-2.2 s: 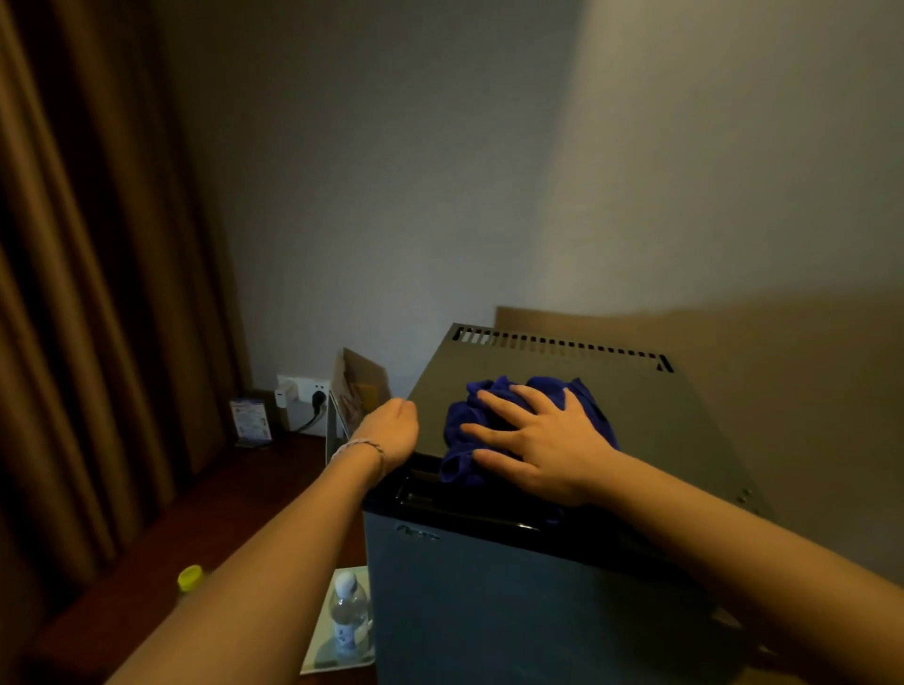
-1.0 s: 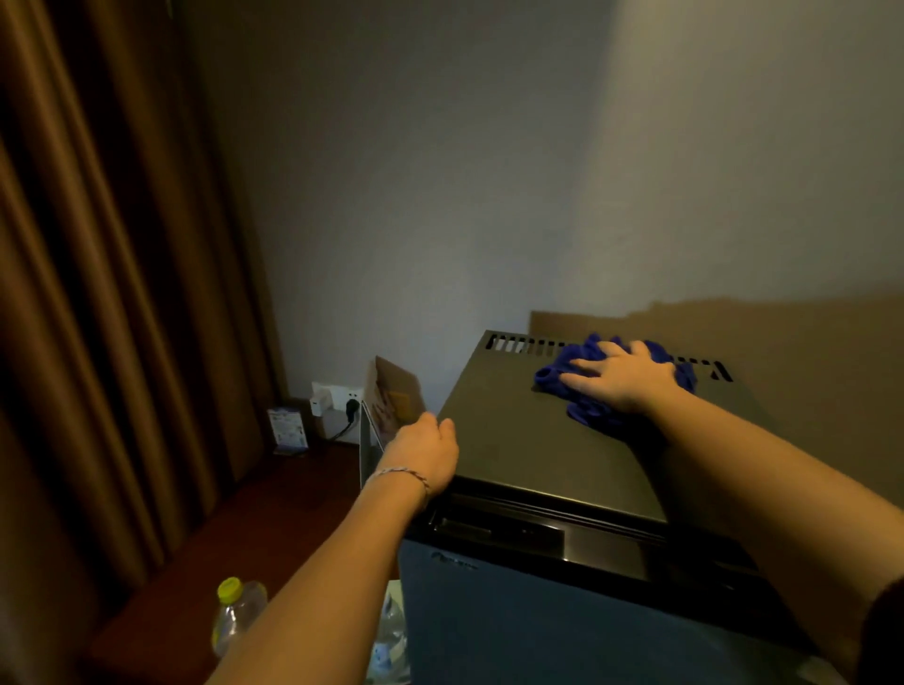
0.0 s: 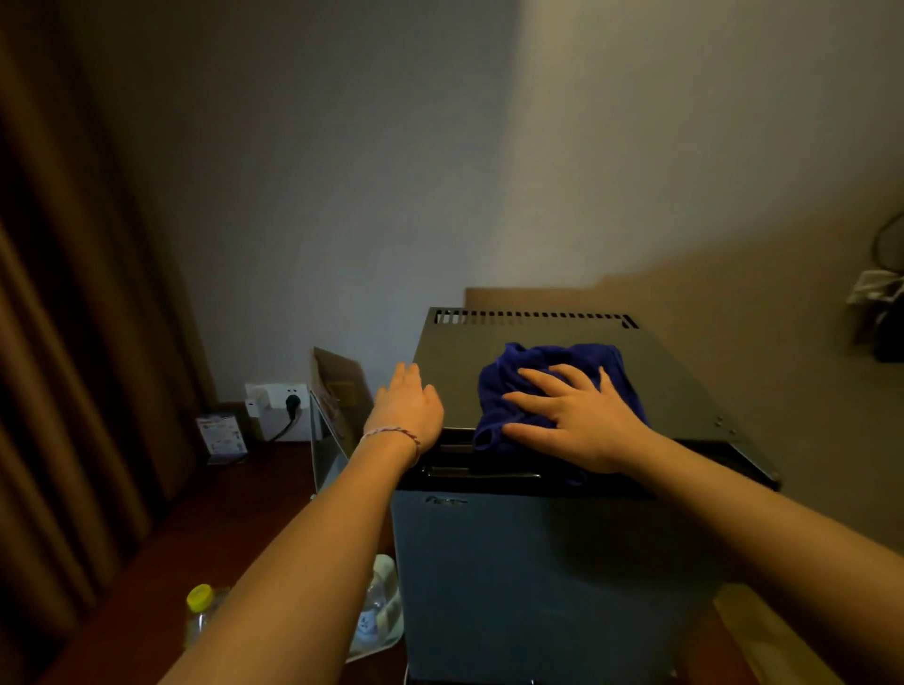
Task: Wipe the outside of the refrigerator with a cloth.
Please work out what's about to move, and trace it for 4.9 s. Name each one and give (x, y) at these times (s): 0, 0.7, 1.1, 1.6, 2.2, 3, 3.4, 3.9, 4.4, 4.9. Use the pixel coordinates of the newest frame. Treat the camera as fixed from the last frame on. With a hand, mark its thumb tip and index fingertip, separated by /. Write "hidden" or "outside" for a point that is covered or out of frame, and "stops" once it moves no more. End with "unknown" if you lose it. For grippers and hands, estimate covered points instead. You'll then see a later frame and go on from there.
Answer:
blue cleaning cloth: (544, 384) (596, 365) (610, 337) (638, 343) (570, 396) (538, 399) (613, 407) (605, 373) (604, 364) (691, 443)
left hand: (427, 383)/(412, 367) (512, 365)/(488, 345) (523, 352)/(501, 332) (521, 354)/(500, 335) (451, 390)/(446, 368) (453, 398)/(430, 385) (523, 374)/(499, 362) (541, 343)/(512, 335) (536, 345)/(513, 332) (538, 351)/(513, 337)
right hand: (509, 426)/(502, 392) (563, 380)/(554, 358) (575, 328)/(564, 321) (611, 371)/(592, 351) (520, 455)/(509, 413) (520, 435)/(523, 410) (577, 420)/(560, 365) (564, 343)/(563, 328) (574, 327)/(577, 324) (651, 400)/(639, 394)

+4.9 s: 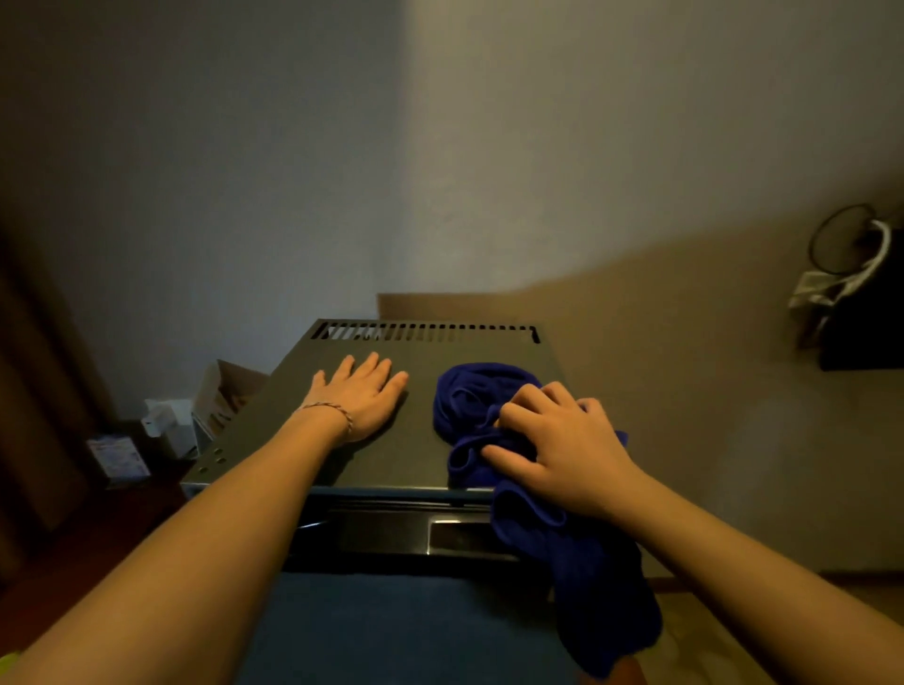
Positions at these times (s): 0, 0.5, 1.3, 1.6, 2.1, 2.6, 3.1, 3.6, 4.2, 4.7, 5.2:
blue cleaning cloth: (537, 497) (549, 486) (537, 384) (558, 419) (588, 474) (567, 428) (544, 421) (631, 424) (563, 414) (569, 470) (634, 488)
left hand: (401, 376)/(386, 356) (413, 385)/(397, 368) (499, 373)/(472, 353) (503, 387)/(473, 364) (514, 405)/(486, 378) (530, 373)/(505, 354) (533, 362)/(512, 344) stops
right hand: (486, 447)/(494, 431) (426, 471)/(432, 382) (504, 337)/(505, 335) (528, 373)/(526, 375) (564, 426)/(559, 418) (553, 364)/(554, 353) (551, 359)/(545, 349) (630, 436)/(585, 400) (566, 356)/(552, 340) (562, 429)/(554, 415) (624, 472)/(590, 438)

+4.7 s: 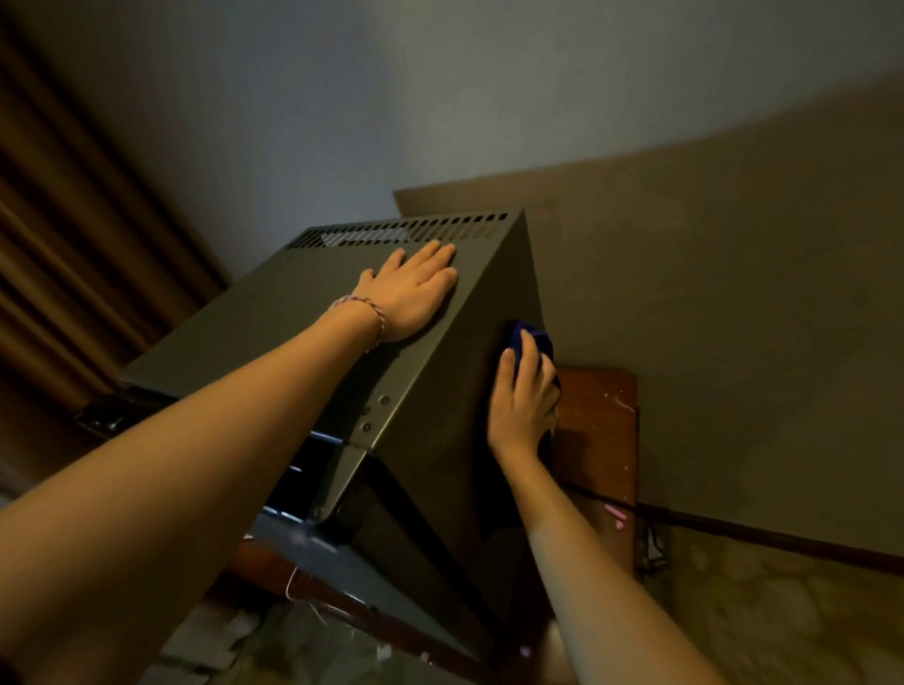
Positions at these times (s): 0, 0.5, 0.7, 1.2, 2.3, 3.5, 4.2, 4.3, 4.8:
blue cleaning cloth: (523, 403) (484, 445) (495, 388) (526, 386) (496, 398) (490, 544) (477, 445) (483, 452) (417, 592)
left hand: (451, 268)/(450, 242) (449, 270)/(447, 246) (451, 270)/(449, 246) (453, 266)/(452, 242) (452, 269)/(450, 245) (452, 270)/(449, 247) (409, 351)/(416, 306) (404, 365)/(411, 318) (393, 398)/(402, 346)
right hand: (513, 352)/(525, 333) (445, 423)/(452, 371) (469, 349)/(479, 309) (528, 312)/(539, 293) (476, 328)/(489, 289) (474, 521)/(476, 468) (461, 410)/(476, 363) (466, 418)/(480, 374) (389, 507)/(413, 419)

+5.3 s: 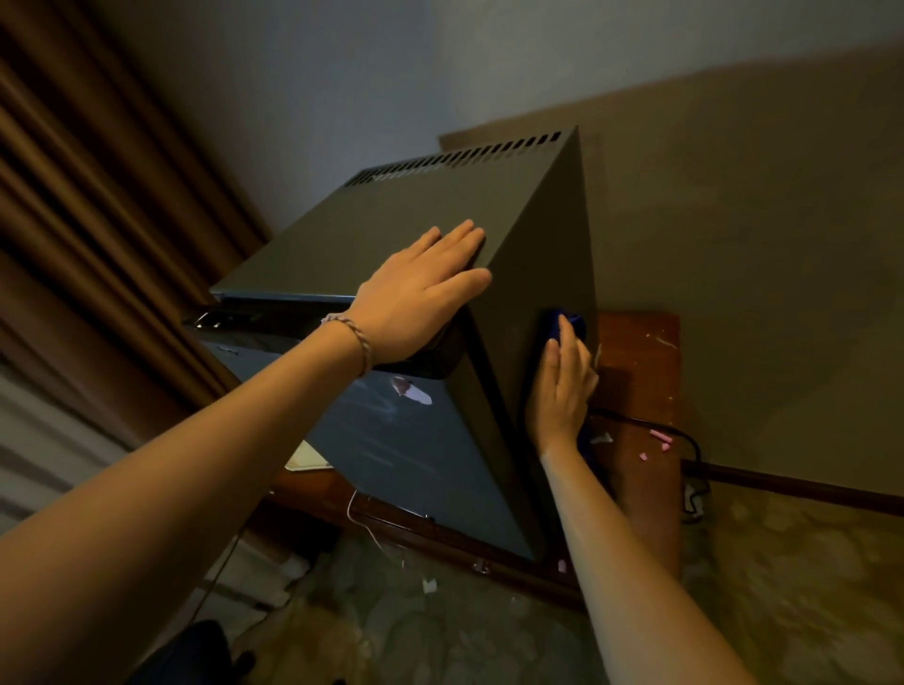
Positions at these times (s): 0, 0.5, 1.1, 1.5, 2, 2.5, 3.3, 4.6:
blue cleaning cloth: (565, 388) (552, 483) (567, 350) (581, 432) (581, 284) (602, 341) (598, 228) (595, 306)
left hand: (486, 275)/(482, 227) (485, 273)/(482, 226) (521, 223)/(520, 185) (544, 189)/(541, 162) (538, 163)/(540, 150) stops
right hand: (554, 343)/(558, 318) (517, 418)/(517, 382) (562, 315)/(562, 291) (545, 387)/(539, 365) (562, 240)/(557, 219) (584, 288)/(583, 282) (582, 175)/(582, 163) (556, 271)/(561, 250)

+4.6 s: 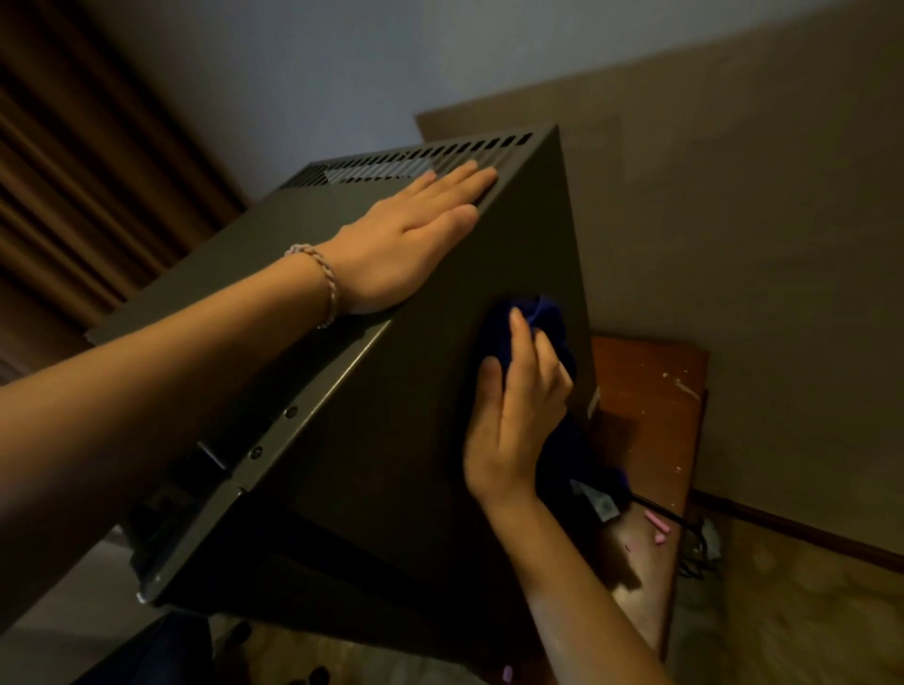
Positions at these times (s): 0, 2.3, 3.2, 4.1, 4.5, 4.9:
blue cleaning cloth: (548, 410) outside (82, 665) outside (0, 440) outside
left hand: (469, 210)/(489, 171) (312, 332)/(354, 271) (102, 338)/(158, 301) (88, 309)/(137, 293) (86, 316)/(138, 302) (65, 317)/(124, 325)
right hand: (493, 356)/(513, 315) (330, 589)/(362, 523) (31, 459)/(134, 445) (6, 412)/(88, 389) (22, 416)/(66, 375) (19, 418)/(68, 384)

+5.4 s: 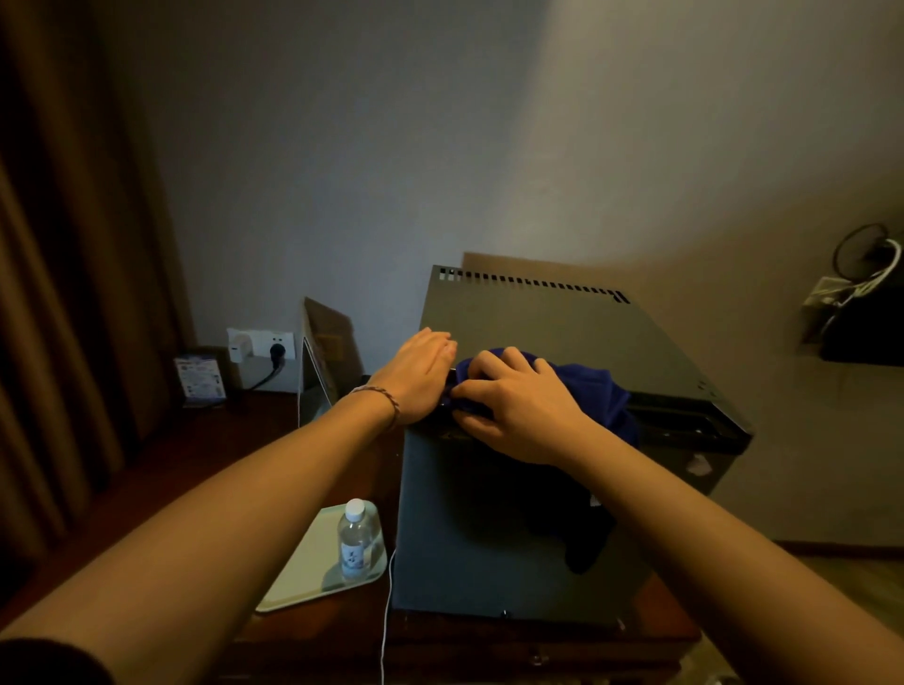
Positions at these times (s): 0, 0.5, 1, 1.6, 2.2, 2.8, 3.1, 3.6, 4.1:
blue cleaning cloth: (572, 407) (640, 431) (653, 433) (788, 473) (734, 457) (780, 473) (714, 453) (741, 490) (657, 488)
left hand: (445, 352)/(448, 344) (453, 349)/(455, 352) (529, 373)/(519, 350) (530, 376)/(525, 347) (530, 377)/(527, 347) (531, 377)/(528, 346) (528, 375)/(525, 345) (527, 375)/(525, 345) (500, 383)/(510, 352)
right hand: (456, 415)/(449, 391) (547, 413)/(536, 393) (545, 417)/(543, 401) (695, 436)/(687, 428) (622, 423)/(626, 421) (682, 433)/(690, 431) (614, 425)/(631, 425) (655, 424)/(666, 426) (627, 422)/(636, 415)

